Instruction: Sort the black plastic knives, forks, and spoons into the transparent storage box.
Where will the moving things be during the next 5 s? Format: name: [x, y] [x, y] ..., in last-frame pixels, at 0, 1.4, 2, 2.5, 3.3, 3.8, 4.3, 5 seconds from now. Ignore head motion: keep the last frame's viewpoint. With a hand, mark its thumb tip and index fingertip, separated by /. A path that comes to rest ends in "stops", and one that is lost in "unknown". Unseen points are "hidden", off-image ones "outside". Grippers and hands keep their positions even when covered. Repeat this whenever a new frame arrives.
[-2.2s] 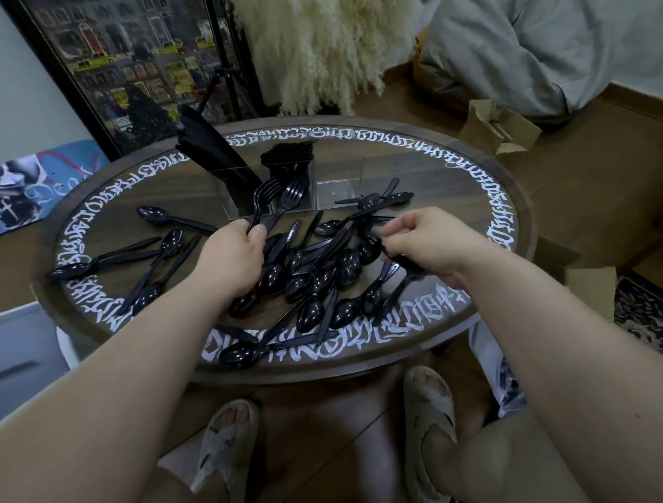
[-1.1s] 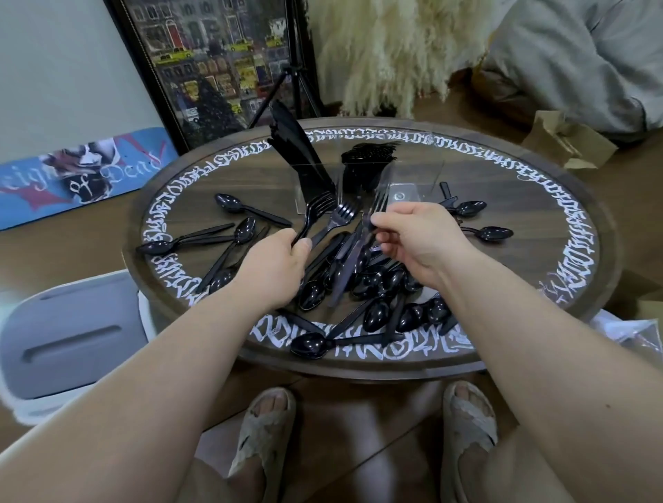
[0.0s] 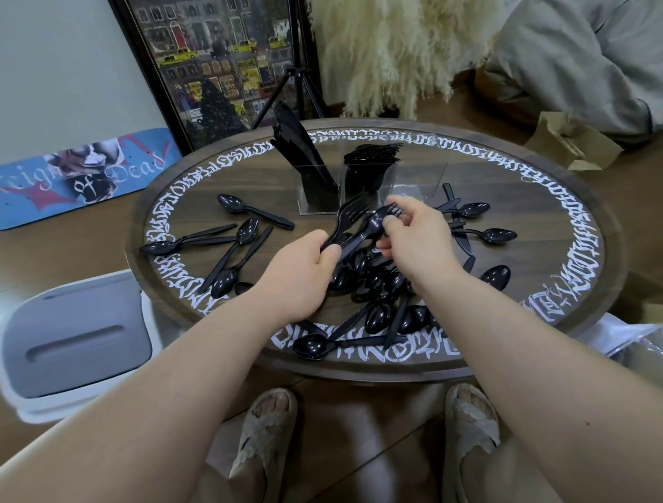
bunch of black plastic forks: [347, 222] [348, 235] [357, 236] [355, 240] [388, 182] [359, 143] [364, 166] [364, 166]
black plastic fork: [363, 234] [340, 268] hidden hidden hidden hidden hidden hidden
left hand: [335, 242]/[323, 263] [328, 247]/[335, 276] [356, 264]/[351, 281] [344, 244]/[345, 247] [334, 198]/[328, 161] [326, 174]/[333, 135] [333, 185]/[330, 139] [352, 190]/[347, 139]
right hand: [392, 215]/[388, 192] [373, 233]/[378, 226] [375, 225]/[379, 192] [375, 233]/[362, 208] [443, 170]/[434, 143] [374, 126]/[366, 124] [358, 162]/[359, 110] [392, 158]/[400, 120]

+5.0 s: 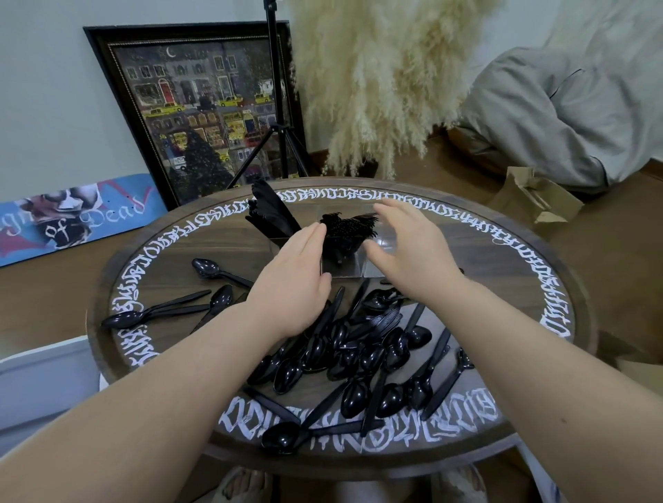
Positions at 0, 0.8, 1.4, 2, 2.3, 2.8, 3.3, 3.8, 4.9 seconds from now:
bunch of black plastic spoons: hidden hidden hidden [250, 302] [242, 305] [279, 275] [345, 285] [371, 273] [371, 277]
black plastic spoon: hidden hidden hidden [224, 322] [219, 321] [246, 321] [307, 284] [314, 276] [335, 281]
left hand: [328, 266]/[322, 215] [232, 360]/[205, 304] [233, 355]/[204, 298] [223, 325]/[210, 306] [211, 327]/[206, 299] [221, 306]/[225, 292] [324, 298]/[315, 333] [320, 298]/[332, 308] [333, 305]/[345, 323]
right hand: [367, 236]/[374, 198] [301, 358]/[294, 316] [245, 323]/[239, 299] [258, 310]/[274, 292] [251, 317]/[269, 313] [287, 292]/[297, 292] [334, 322]/[334, 335] [371, 293]/[370, 316] [356, 293]/[353, 311]

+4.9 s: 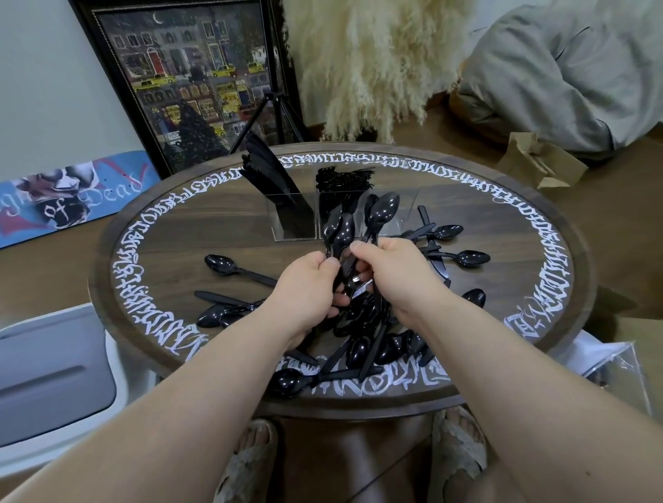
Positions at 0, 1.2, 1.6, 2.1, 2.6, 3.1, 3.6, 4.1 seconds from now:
bunch of black plastic spoons: [368, 226] [355, 236] [361, 253] [326, 221] [329, 222] [357, 237] stops
left hand: [331, 256]/[343, 273] [348, 252]/[352, 280] [362, 268]/[346, 292] [313, 238]/[322, 259] [316, 242]/[319, 259] [358, 257]/[347, 278] [358, 259]/[346, 278] [343, 248]/[334, 273]
right hand: [353, 244]/[350, 260] [372, 215]/[375, 232] [358, 221]/[369, 237] [388, 232]/[384, 208] [371, 239]/[369, 240] [359, 231]/[363, 243] [363, 231]/[383, 196] [387, 222]/[372, 202]

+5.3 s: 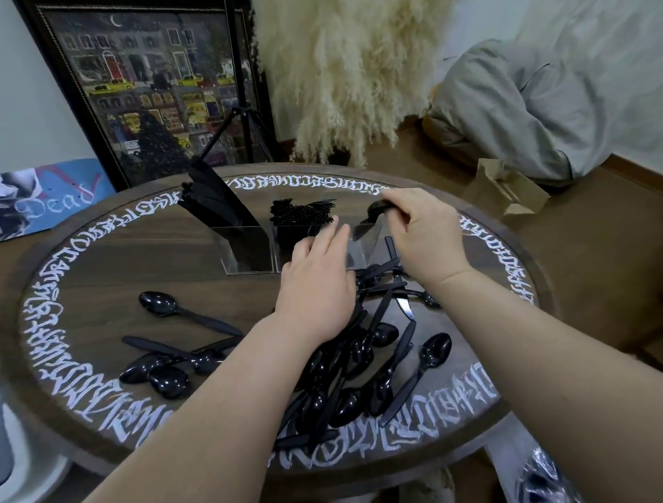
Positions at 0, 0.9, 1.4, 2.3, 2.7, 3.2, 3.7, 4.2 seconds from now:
bunch of black plastic spoons: [373, 218] [360, 228] stops
black plastic knife: hidden hidden hidden [213, 237] [150, 187] hidden hidden hidden
black plastic knife: hidden [399, 293] [415, 281] [305, 266] [252, 247] [194, 194] [217, 177] [206, 193]
left hand: [350, 266]/[344, 217] [384, 326]/[375, 289] [381, 324]/[372, 285] [208, 226]/[219, 226] [118, 165]/[129, 162] [178, 192]/[197, 198] [203, 193]/[184, 191] [225, 218]/[195, 193]
right hand: [395, 207]/[381, 191] [399, 298]/[421, 309] [441, 299]/[444, 297] [304, 268]/[294, 252] [248, 249]/[235, 233] [190, 195]/[184, 181] [215, 143]/[208, 143] [205, 170]/[198, 174]

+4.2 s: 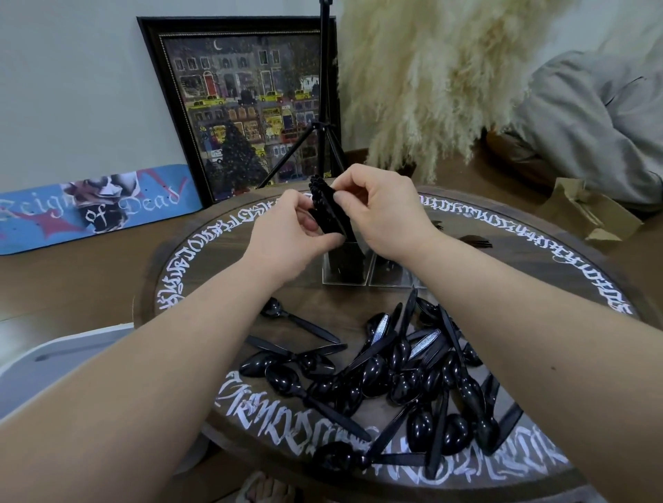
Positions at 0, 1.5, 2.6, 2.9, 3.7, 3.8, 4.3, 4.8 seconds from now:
small bunch of black plastic spoons: hidden hidden hidden [440, 376] [450, 366] [459, 360] [456, 347] [475, 330]
black plastic spoon: hidden hidden hidden hidden hidden [435, 344] [413, 325] [407, 306]
left hand: [343, 234]/[316, 209] [414, 456]/[411, 362] [377, 371]/[375, 325] [398, 364]/[399, 327] [444, 369]/[445, 353] [437, 364]/[439, 352] [403, 333]/[404, 326] [400, 320]/[400, 324]
right hand: [337, 192]/[331, 195] [522, 416]/[497, 376] [463, 380]/[452, 347] [455, 380]/[440, 352] [454, 370]/[444, 351] [456, 366]/[458, 346] [483, 344]/[487, 337] [487, 321]/[491, 309]

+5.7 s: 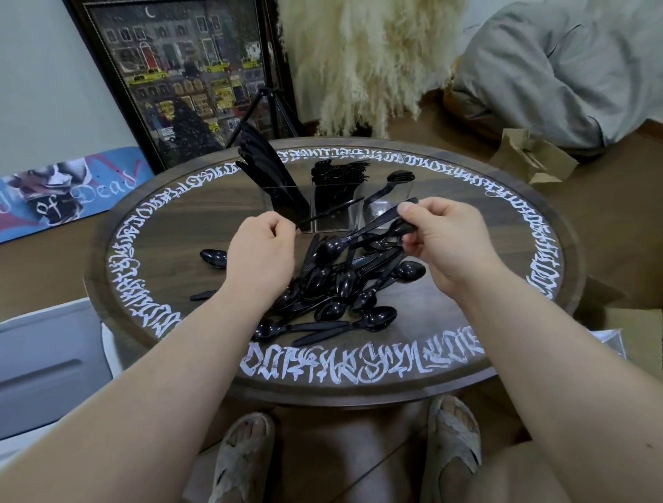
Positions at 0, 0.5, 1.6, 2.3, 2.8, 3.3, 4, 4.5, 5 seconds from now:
small bunch of black plastic spoons: [373, 226] [381, 220] [380, 225] [354, 229] [357, 228] [345, 243] [364, 232] [405, 216] [415, 138]
black plastic spoon: [316, 217] [308, 247] [314, 229] hidden hidden hidden hidden hidden hidden
left hand: [281, 219]/[298, 233] [289, 221]/[298, 219] [303, 199]/[323, 184] [359, 241]/[350, 181] [344, 226]/[342, 237] [368, 260]/[343, 249] [349, 240]/[350, 237] [370, 229]/[377, 230] [367, 195]/[368, 156]
right hand: [397, 207]/[407, 220] [410, 203]/[421, 204] [401, 217]/[399, 201] [364, 211]/[359, 225] [370, 212]/[373, 219] [350, 219]/[352, 225] [386, 211]/[379, 220] [427, 212]/[415, 199] [448, 123]/[437, 106]

